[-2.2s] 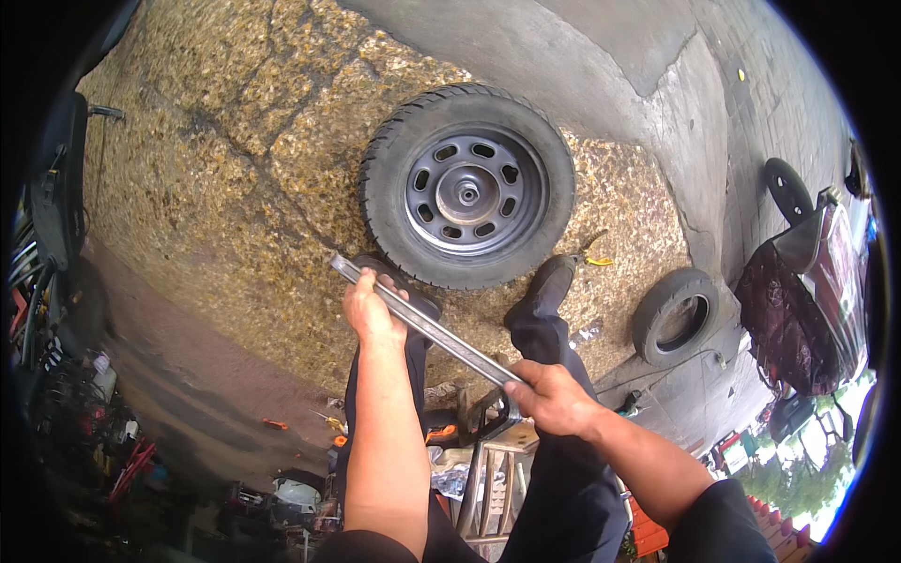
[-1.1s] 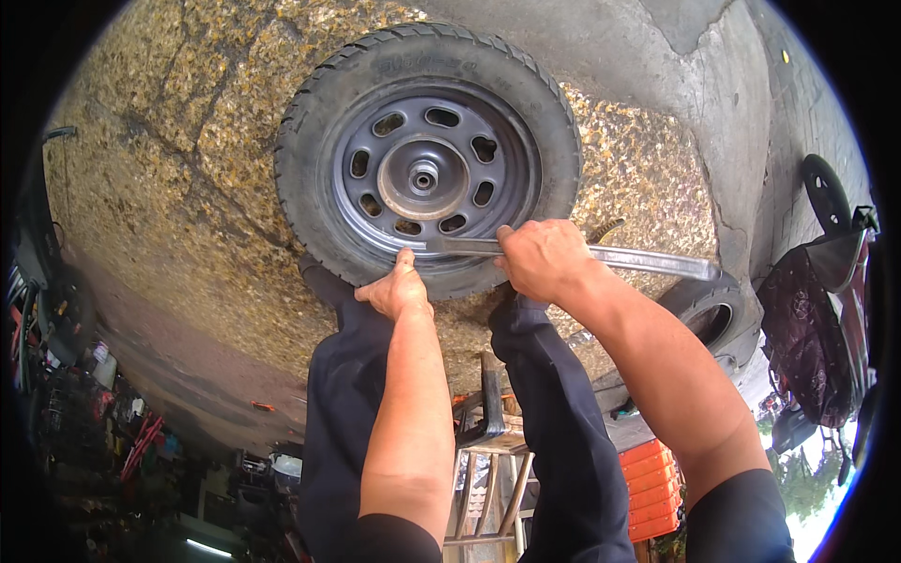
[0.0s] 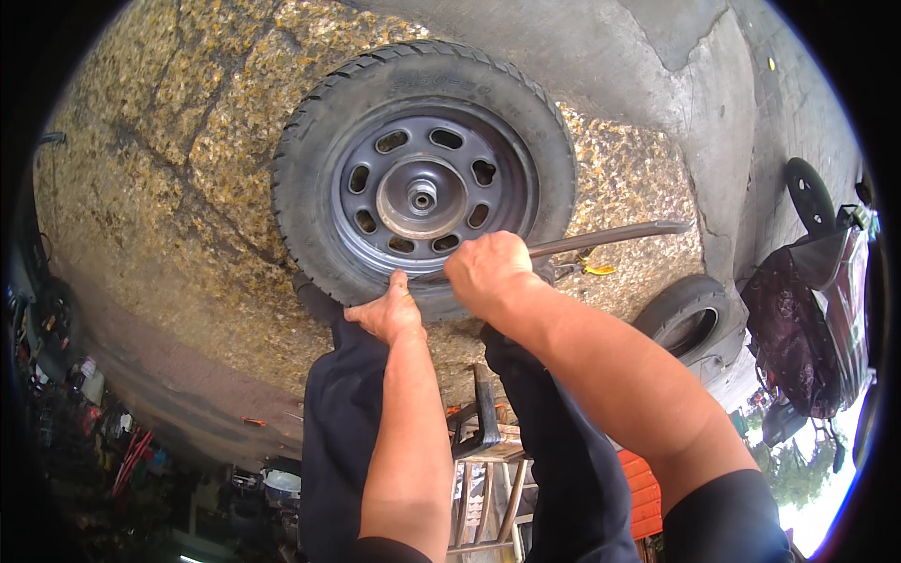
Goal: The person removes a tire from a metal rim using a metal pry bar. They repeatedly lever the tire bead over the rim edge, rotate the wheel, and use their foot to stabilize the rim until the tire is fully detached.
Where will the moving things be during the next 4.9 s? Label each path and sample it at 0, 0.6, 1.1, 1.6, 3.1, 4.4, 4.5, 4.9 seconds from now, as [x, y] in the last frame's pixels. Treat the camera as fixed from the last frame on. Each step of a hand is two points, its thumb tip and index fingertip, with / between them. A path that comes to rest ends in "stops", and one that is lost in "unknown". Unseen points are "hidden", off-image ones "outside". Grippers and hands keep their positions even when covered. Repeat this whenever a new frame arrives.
metal pry bar: [542, 249] [533, 329] [550, 275] [568, 258] [488, 335] [498, 429] [520, 424] [469, 357]
left hand: [399, 272]/[356, 305] [394, 278]/[354, 311] [401, 275]/[357, 309] [406, 275]/[356, 310] [398, 276]/[360, 303] [347, 333]/[343, 333] [375, 333]/[366, 332] [430, 289]/[430, 293]
right hand: [467, 279]/[471, 276] [463, 321]/[475, 290] [472, 295]/[477, 293] [488, 281]/[491, 280] [474, 336]/[485, 322] [504, 462]/[523, 448] [514, 460]/[532, 441] [515, 440]/[513, 417]

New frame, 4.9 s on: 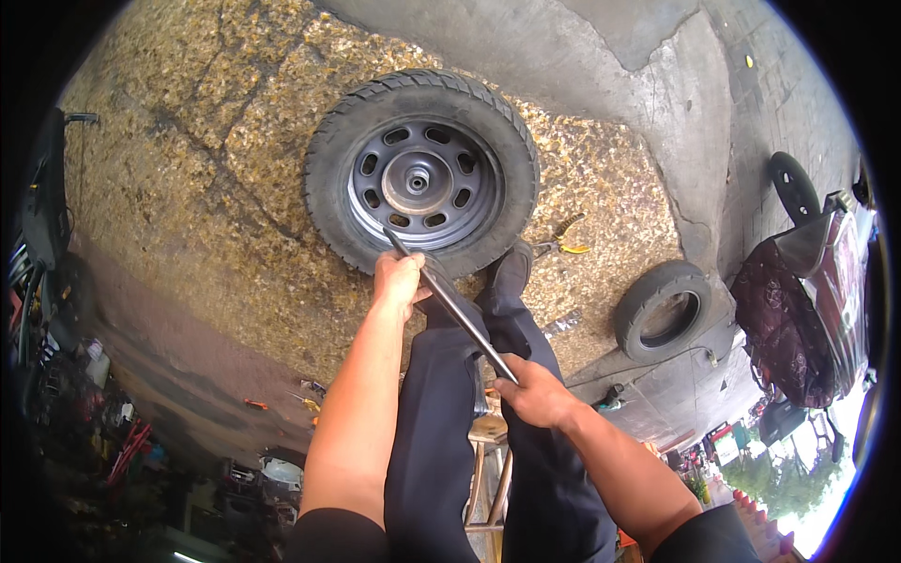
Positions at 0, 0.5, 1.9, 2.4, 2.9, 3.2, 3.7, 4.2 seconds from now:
metal pry bar: [453, 310] [465, 259] [431, 295] [400, 306] [392, 316] [405, 314] [465, 273] [456, 260]
wheel with black tire and metal rim: [420, 177] [420, 177] [413, 178] [416, 178] [415, 181] [413, 182] [408, 183] [401, 174]
left hand: [422, 254]/[423, 260] [407, 231]/[409, 235] [344, 219]/[282, 218] [345, 226]/[291, 220] [345, 230]/[291, 225] [344, 229]/[285, 225] [338, 230]/[285, 227] [341, 220]/[280, 204]
right hand: [492, 381]/[492, 365] [529, 289]/[537, 291] [475, 358]/[468, 345] [439, 390]/[440, 353] [422, 401]/[427, 360] [448, 382]/[445, 357] [512, 316]/[493, 303] [500, 296]/[479, 287]

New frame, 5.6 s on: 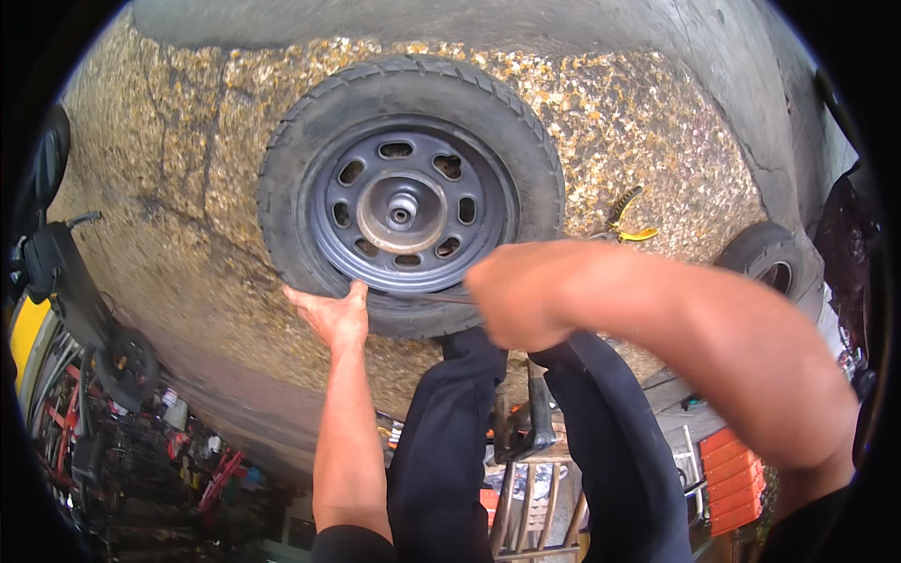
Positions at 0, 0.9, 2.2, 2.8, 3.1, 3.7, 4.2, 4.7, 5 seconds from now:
metal pry bar: [458, 298] [448, 308] [477, 283] [461, 297] [422, 348] [372, 401] [381, 412] [370, 417] [378, 447]
left hand: [357, 283]/[281, 286] [347, 283]/[285, 279] [357, 284]/[286, 289] [349, 276]/[290, 280] [360, 277]/[293, 285] [362, 274]/[307, 275] [282, 387]/[268, 363] [262, 366]/[253, 335] [349, 375]/[328, 340]
right hand: [519, 328]/[523, 323] [496, 341]/[488, 346] [566, 328]/[520, 302] [538, 322]/[497, 311] [463, 402]/[457, 366] [373, 465]/[399, 422] [384, 446]/[404, 409] [360, 463]/[388, 440] [371, 507]/[394, 488]

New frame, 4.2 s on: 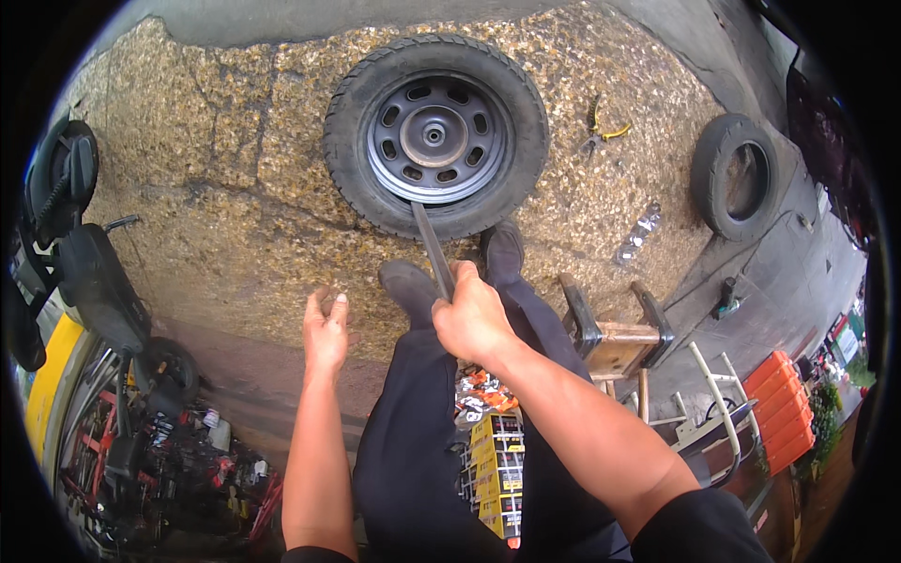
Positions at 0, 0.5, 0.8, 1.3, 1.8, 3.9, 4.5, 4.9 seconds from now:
metal pry bar: [441, 274] [428, 301] [441, 317] [434, 225] [417, 189] [568, 236] [553, 249] [468, 228]
left hand: [343, 293]/[326, 284] [331, 252]/[317, 244] [410, 246]/[385, 239] [452, 215]/[466, 205] [424, 197]/[450, 190] [539, 177]/[528, 193] [506, 195]/[506, 199] [423, 173]/[425, 184]
right hand: [447, 302]/[460, 275] [424, 348]/[448, 327] [440, 387]/[461, 364] [354, 266]/[353, 264] [327, 225]/[315, 225] [608, 299]/[611, 304] [615, 326]/[625, 330] [531, 289]/[538, 300]

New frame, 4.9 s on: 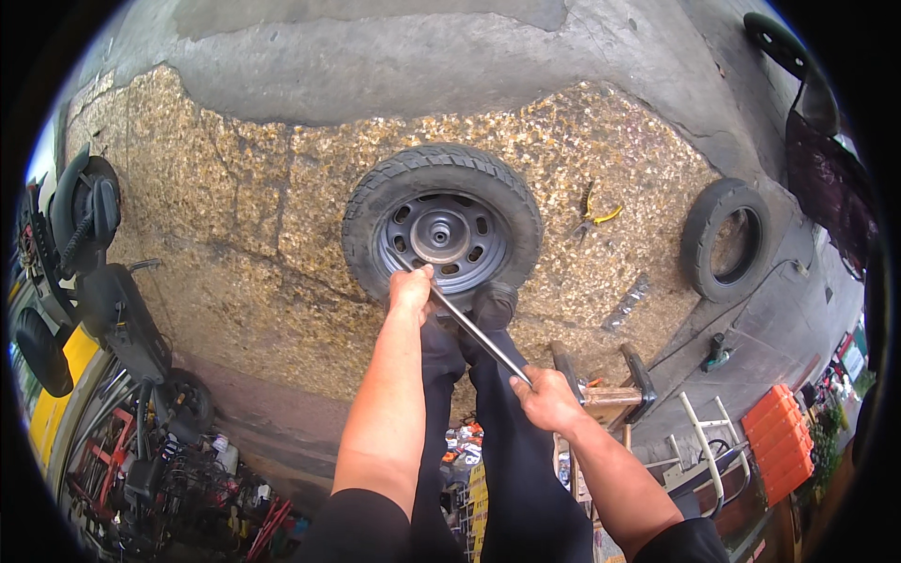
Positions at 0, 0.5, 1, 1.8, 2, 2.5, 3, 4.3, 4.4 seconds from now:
metal pry bar: [465, 322] [460, 291] [419, 339] [334, 302] [316, 288] [312, 302] [320, 302] [455, 325] [459, 309]
left hand: [427, 265]/[429, 274] [414, 255]/[421, 259] [406, 279]/[407, 288] [347, 294]/[347, 295] [330, 284]/[329, 287] [334, 272]/[332, 276] [337, 290]/[339, 296] [418, 250]/[419, 263] [427, 245]/[428, 258]
right hand: [512, 379]/[519, 386] [515, 327]/[520, 336] [419, 372]/[432, 387] [276, 345]/[289, 365] [248, 317]/[263, 341] [331, 326]/[320, 347] [288, 313]/[300, 342] [497, 404]/[503, 404] [502, 379]/[507, 390]

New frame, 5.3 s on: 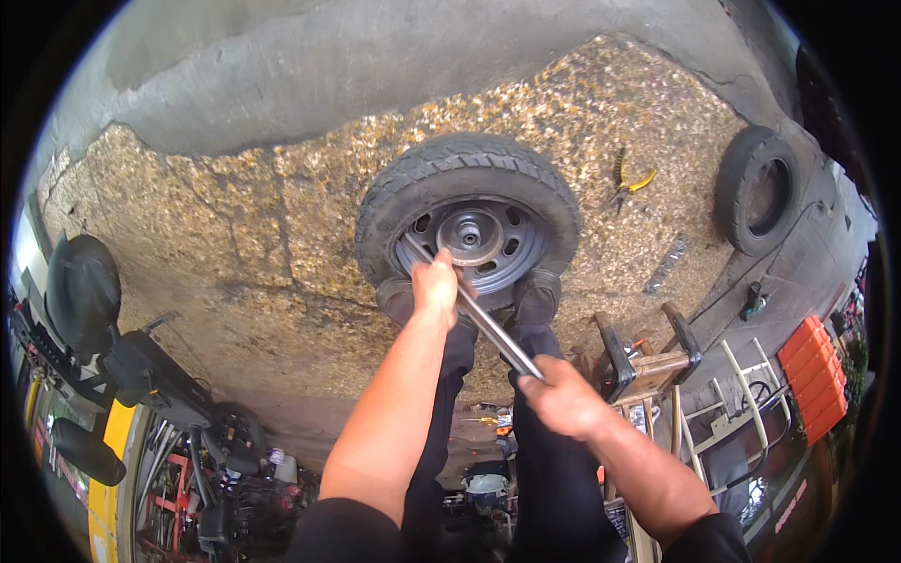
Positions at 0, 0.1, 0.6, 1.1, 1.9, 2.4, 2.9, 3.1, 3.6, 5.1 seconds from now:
metal pry bar: [479, 315] [458, 336] [320, 271] [309, 211] [502, 351] [474, 297] [474, 293] [477, 292] [542, 309] [497, 318]
left hand: [444, 250]/[448, 264] [444, 268]/[445, 283] [344, 236]/[354, 240] [348, 193]/[357, 205] [498, 324]/[512, 304] [497, 282]/[498, 284] [496, 284]/[497, 284] [500, 275]/[496, 287] [536, 251]/[539, 256] [527, 275]/[528, 279]
right hand: [520, 377]/[527, 386] [471, 394]/[480, 406] [255, 279]/[249, 306] [268, 222]/[245, 275] [490, 414]/[485, 420] [410, 355]/[406, 372] [409, 348]/[403, 362] [407, 348]/[400, 359] [523, 350]/[531, 379] [436, 378]/[437, 393]

